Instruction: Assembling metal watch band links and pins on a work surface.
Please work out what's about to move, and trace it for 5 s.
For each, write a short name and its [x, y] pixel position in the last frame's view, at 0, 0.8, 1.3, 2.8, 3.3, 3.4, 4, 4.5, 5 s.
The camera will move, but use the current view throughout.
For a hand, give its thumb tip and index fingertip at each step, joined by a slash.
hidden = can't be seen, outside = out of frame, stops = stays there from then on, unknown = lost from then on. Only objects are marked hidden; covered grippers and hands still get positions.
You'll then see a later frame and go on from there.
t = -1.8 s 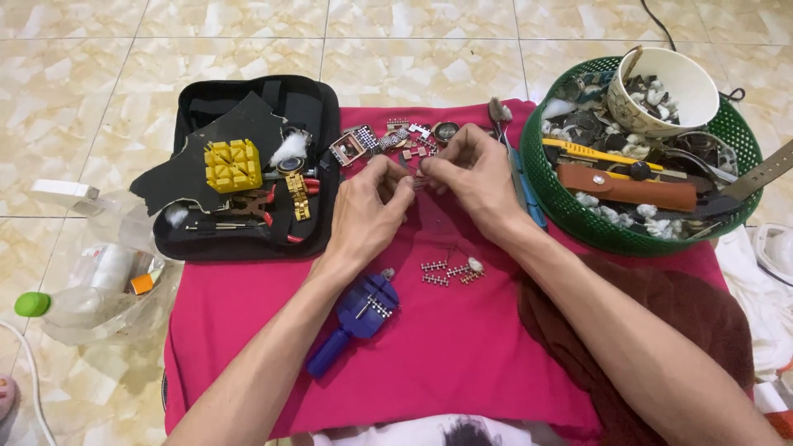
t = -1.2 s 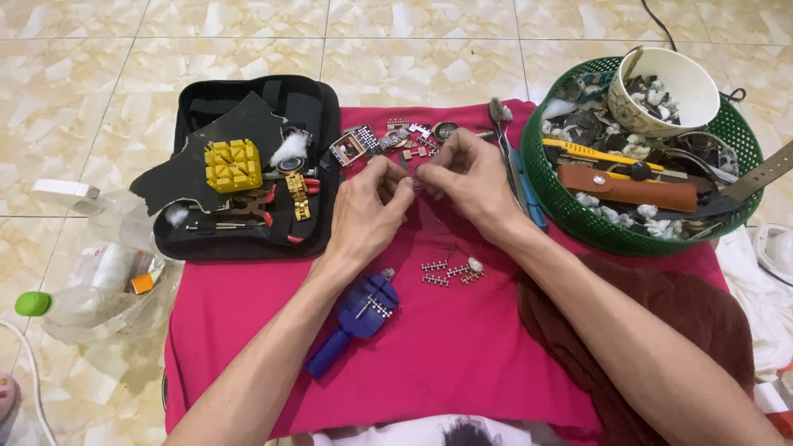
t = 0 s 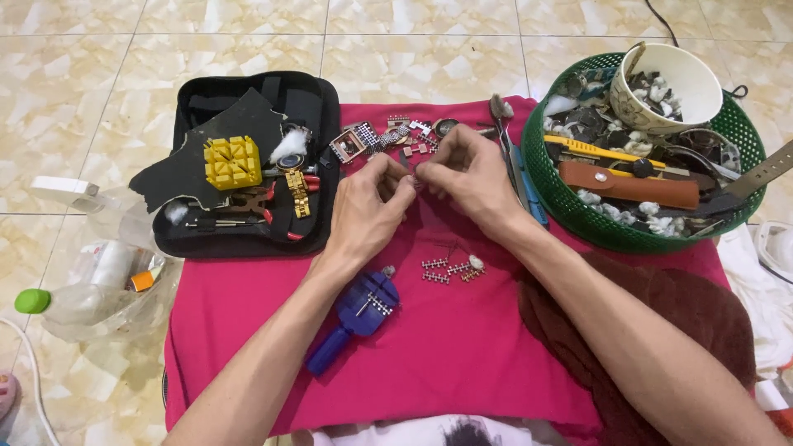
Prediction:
right hand: [421, 172]/[437, 164] [420, 170]/[440, 166] [419, 169]/[439, 164] [434, 162]/[449, 157] [427, 166]/[443, 160] [422, 170]/[437, 164] [428, 163]/[446, 159] stops

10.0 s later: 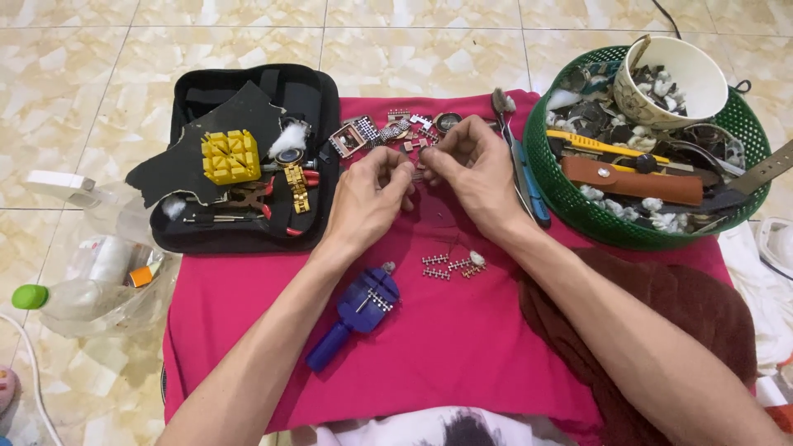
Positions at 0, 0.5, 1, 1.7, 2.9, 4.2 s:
right hand: [427, 155]/[442, 147] [426, 157]/[439, 148] [439, 144]/[453, 139] [435, 149]/[449, 141] [429, 155]/[442, 146] [425, 155]/[437, 143]

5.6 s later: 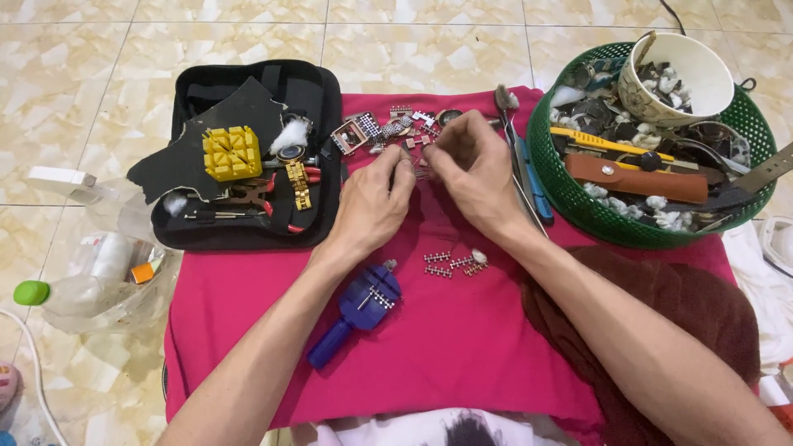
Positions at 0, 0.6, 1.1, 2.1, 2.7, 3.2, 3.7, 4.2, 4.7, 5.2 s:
right hand: [430, 151]/[439, 141] [439, 144]/[449, 137] [430, 153]/[441, 147] [433, 148]/[451, 137] [433, 148]/[441, 128] [425, 158]/[415, 144] [431, 160]/[421, 145] [438, 154]/[426, 137] [422, 162]/[413, 145] [425, 162]/[414, 144]

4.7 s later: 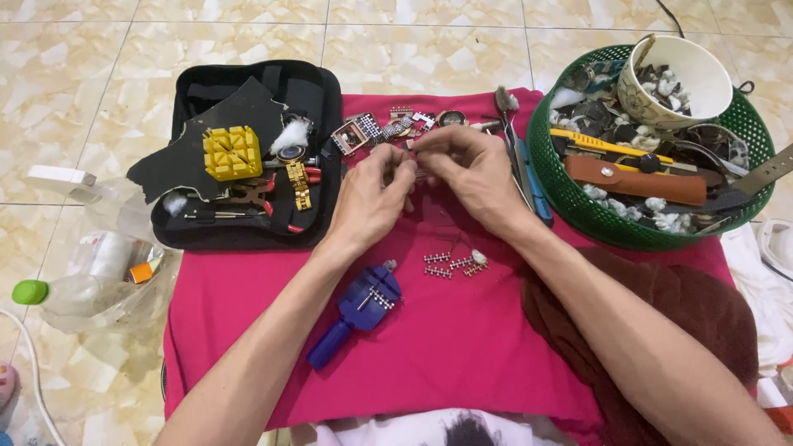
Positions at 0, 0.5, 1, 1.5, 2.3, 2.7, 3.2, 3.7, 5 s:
right hand: [423, 161]/[413, 144] [425, 161]/[415, 144] [433, 151]/[422, 135] [436, 150]/[423, 137] [421, 162]/[433, 152] [424, 163]/[435, 154] [420, 161]/[434, 150] [427, 156]/[439, 147] [442, 148]/[451, 136]

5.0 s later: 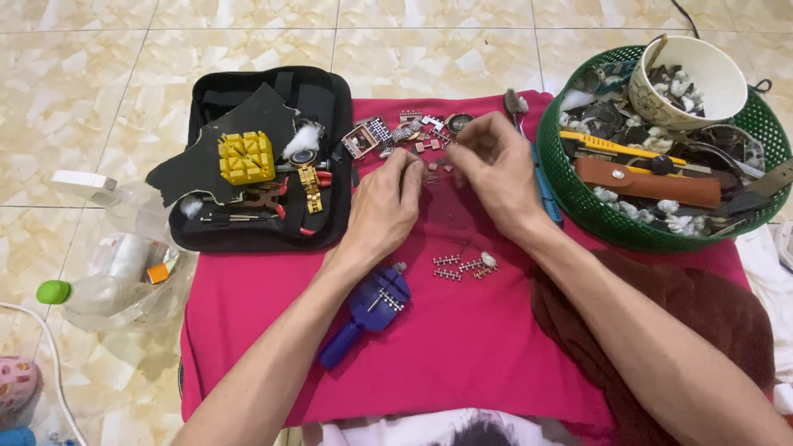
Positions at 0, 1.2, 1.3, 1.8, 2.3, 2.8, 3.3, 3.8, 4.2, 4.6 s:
rectangular watch with metal link band: [365, 138] [365, 138] [367, 135] [368, 138] [365, 151] [360, 155] [368, 158] [369, 152] [386, 161] [391, 163]
small metal band link piece: [421, 162] [401, 162] [401, 162] [401, 162] [401, 162] [401, 162] [401, 162] [447, 146] [421, 151] [416, 158]
left hand: [417, 166]/[423, 175] [382, 135]/[381, 131] [365, 130]/[369, 127] [381, 149]/[372, 133] [360, 161]/[366, 137] [368, 162]/[374, 144] [384, 154]/[387, 146] [397, 160]/[388, 138] [412, 171]/[409, 152] [411, 173]/[411, 156]
right hand: [451, 151]/[459, 139] [438, 162]/[428, 155] [433, 173]/[437, 167] [426, 175]/[429, 163] [455, 154]/[448, 149] [409, 159]/[407, 153] [419, 147]/[417, 149] [457, 148]/[446, 143] [438, 157]/[425, 143] [428, 165]/[418, 152]

